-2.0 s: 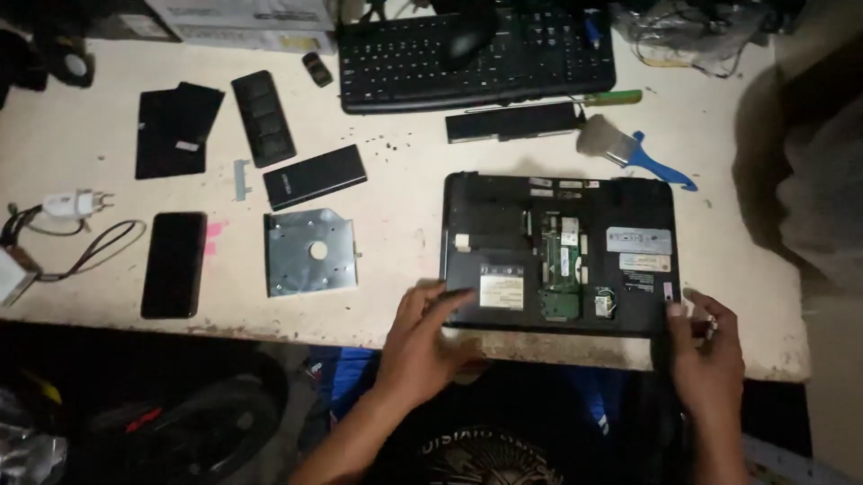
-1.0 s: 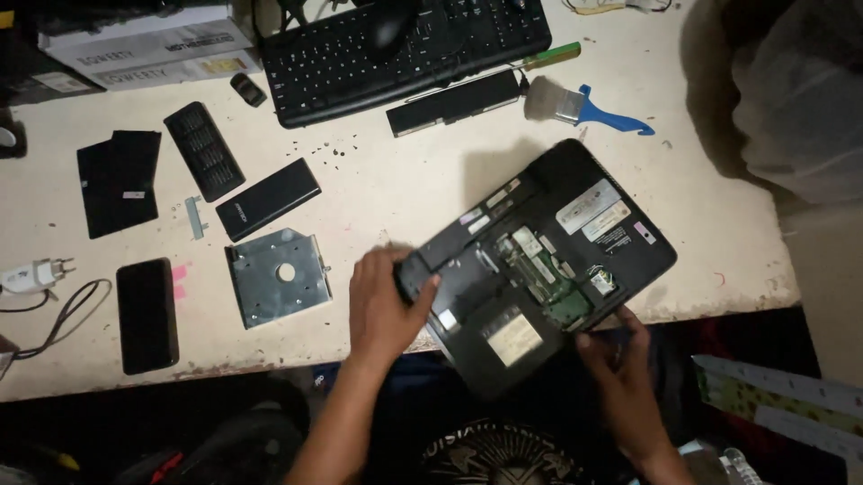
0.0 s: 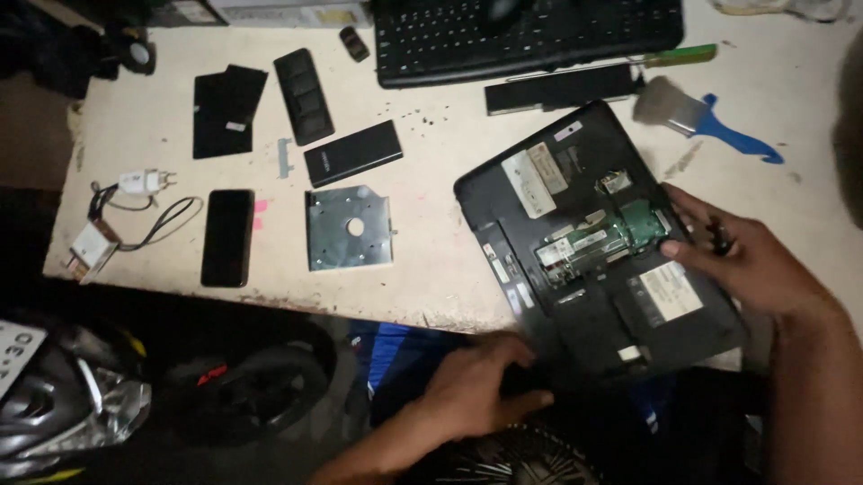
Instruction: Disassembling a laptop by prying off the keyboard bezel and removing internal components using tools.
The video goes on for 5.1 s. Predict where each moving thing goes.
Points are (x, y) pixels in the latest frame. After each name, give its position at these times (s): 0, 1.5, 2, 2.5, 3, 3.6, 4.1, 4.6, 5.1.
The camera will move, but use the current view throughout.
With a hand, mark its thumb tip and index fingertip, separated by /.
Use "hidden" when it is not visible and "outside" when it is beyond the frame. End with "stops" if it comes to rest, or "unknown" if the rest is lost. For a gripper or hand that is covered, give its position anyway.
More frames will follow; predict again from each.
black laptop: (600, 256) (560, 248) (545, 253) (547, 254) (572, 220) (583, 241) (588, 248) (546, 230) (548, 217)
left hand: (546, 398)/(528, 360) (467, 309)/(422, 217) (469, 291)/(421, 211) (466, 263)/(419, 203) (479, 246)/(428, 187) (409, 200)/(445, 184) (444, 169)/(444, 172) (429, 76)/(412, 110) (436, 55)/(439, 69)
right hand: (665, 247)/(667, 187) (617, 227)/(581, 177) (611, 196)/(594, 149) (639, 250)/(682, 235) (703, 216)/(761, 181) (736, 269)/(809, 209) (727, 306)/(777, 309) (722, 367)/(725, 385) (699, 390)/(660, 333)

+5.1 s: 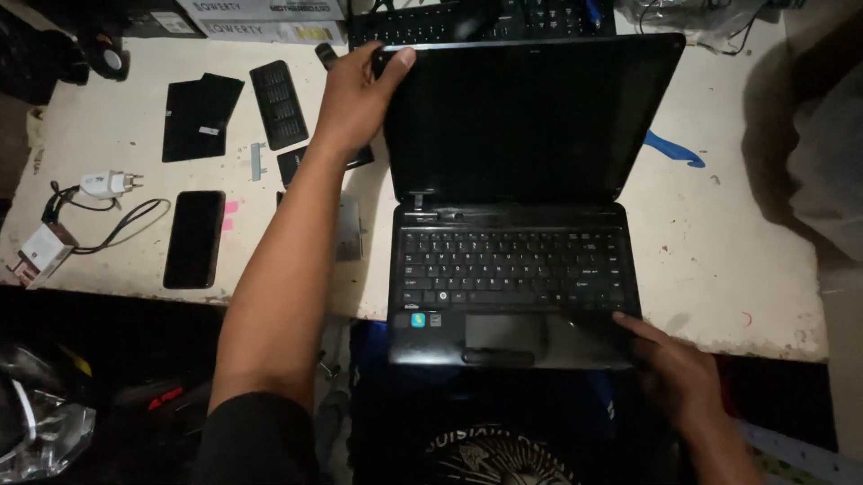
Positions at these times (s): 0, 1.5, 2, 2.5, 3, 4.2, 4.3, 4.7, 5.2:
black laptop: (512, 209) (515, 184) stops
left hand: (409, 52)/(412, 68) (416, 18)/(404, 52) (450, 119)/(388, 79) (487, 243)/(487, 203) (526, 210)/(523, 196) (376, 180)/(369, 174) (369, 182)/(368, 178) (267, 112)/(250, 94) (302, 110)/(229, 70)
right hand: (656, 374)/(619, 322) (655, 355)/(616, 290) (640, 338)/(618, 284) (558, 242)/(550, 226) (540, 225)/(546, 226) (546, 212)/(544, 196) (546, 215)/(546, 199) (550, 207)/(563, 213) (552, 213)/(552, 205)

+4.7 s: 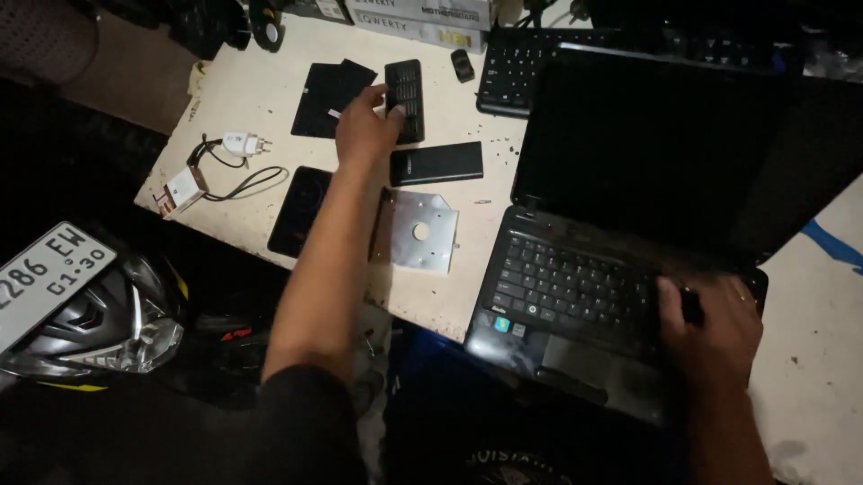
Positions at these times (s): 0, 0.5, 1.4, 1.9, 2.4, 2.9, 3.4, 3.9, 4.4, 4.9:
black screwdriver bit case: (405, 101) (404, 92) (605, 260) (613, 256) (611, 250) (610, 255) (614, 257) (616, 258) (624, 268) (625, 264)
gray precision screwdriver: hidden hidden hidden hidden hidden hidden hidden hidden (693, 291) (714, 292)
left hand: (398, 110)/(386, 89) (427, 112)/(371, 61) (612, 294)/(593, 227) (606, 297)/(593, 211) (610, 290)/(595, 200) (607, 295)/(597, 205) (611, 297)/(597, 205) (611, 298)/(600, 205) (618, 312)/(620, 216) (611, 308)/(610, 211)
right hand: (668, 277)/(682, 288) (667, 283)/(669, 274) (669, 277)/(676, 270) (669, 287)/(660, 258) (656, 279)/(649, 264) (659, 283)/(653, 260) (619, 280)/(626, 261) (618, 269)/(641, 238) (639, 277)/(688, 236) (660, 281)/(707, 246)

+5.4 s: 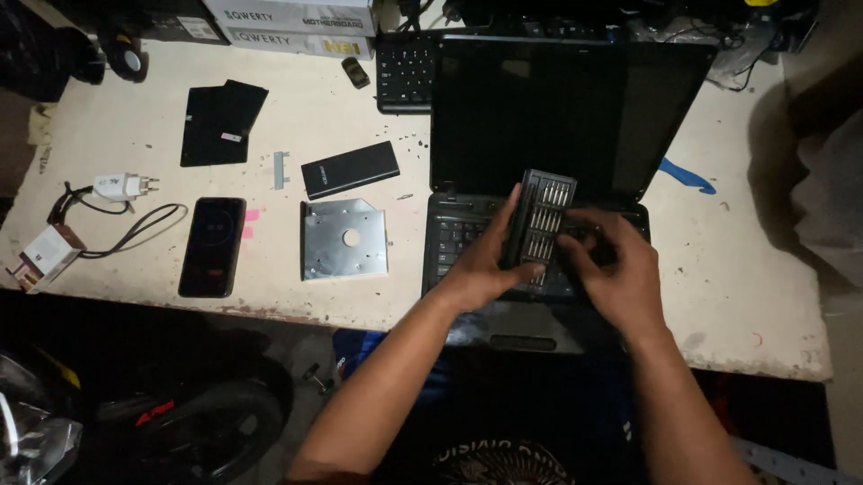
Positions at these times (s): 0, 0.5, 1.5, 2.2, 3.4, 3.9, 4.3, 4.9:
black screwdriver bit case: (541, 228) (541, 226) (539, 229) (470, 202) (311, 107) (328, 117) stops
left hand: (536, 270)/(514, 184) (537, 269)/(515, 185) (538, 269)/(513, 186) (491, 230)/(441, 167) (341, 116)/(285, 106) (538, 284)/(545, 261) (571, 294)/(579, 273) (548, 272)/(556, 261)
right hand: (557, 241)/(569, 212) (551, 242)/(555, 225) (643, 207)/(629, 205) (598, 287)/(591, 275) (597, 286)/(600, 286) (608, 286)/(608, 286) (595, 306)/(572, 280) (585, 292)/(585, 297)

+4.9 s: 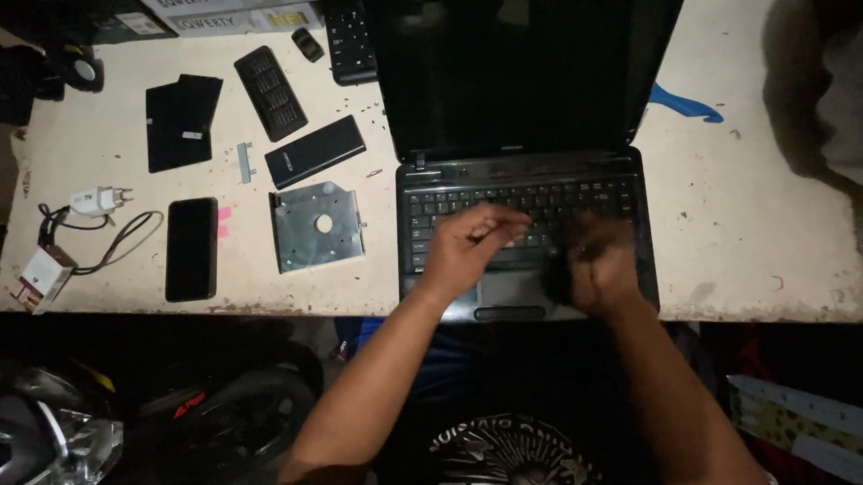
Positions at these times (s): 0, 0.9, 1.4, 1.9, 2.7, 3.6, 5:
gray precision screwdriver: hidden hidden (539, 218) (557, 237) (628, 210) (708, 188) (638, 194)
small metal screwdriver bit: hidden (526, 204) (521, 212) (510, 225) (558, 210) (645, 175) (579, 185)
left hand: (520, 227)/(526, 214) (509, 212)/(512, 200) (502, 208)/(511, 200) (520, 228)/(524, 215) (536, 240)/(533, 201) (562, 186)/(558, 179) (565, 184)/(563, 186)
right hand: (568, 244)/(570, 250) (560, 235)/(543, 204) (544, 224)/(546, 242) (556, 238)/(560, 231) (602, 214)/(608, 213) (675, 168)/(691, 173) (597, 189)/(606, 183)

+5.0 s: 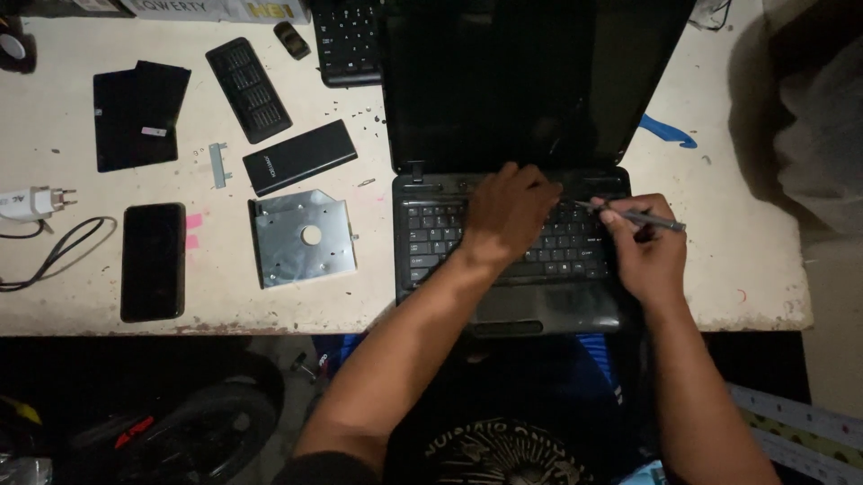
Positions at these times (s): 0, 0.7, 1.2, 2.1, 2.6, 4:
gray precision screwdriver: (634, 216) (617, 229) (600, 254) (613, 245) (599, 205) (696, 196)
small metal screwdriver bit: (577, 203) (570, 205) hidden hidden hidden (625, 181)
left hand: (560, 201)/(555, 202) (561, 201)/(556, 197) (559, 203)/(553, 203) (543, 214)/(540, 198) (533, 228)/(531, 171) (541, 232)/(555, 205)
right hand: (594, 208)/(603, 203) (587, 218)/(578, 211) (587, 240)/(571, 229) (588, 232)/(585, 221) (562, 204)/(558, 199) (654, 183)/(664, 180)

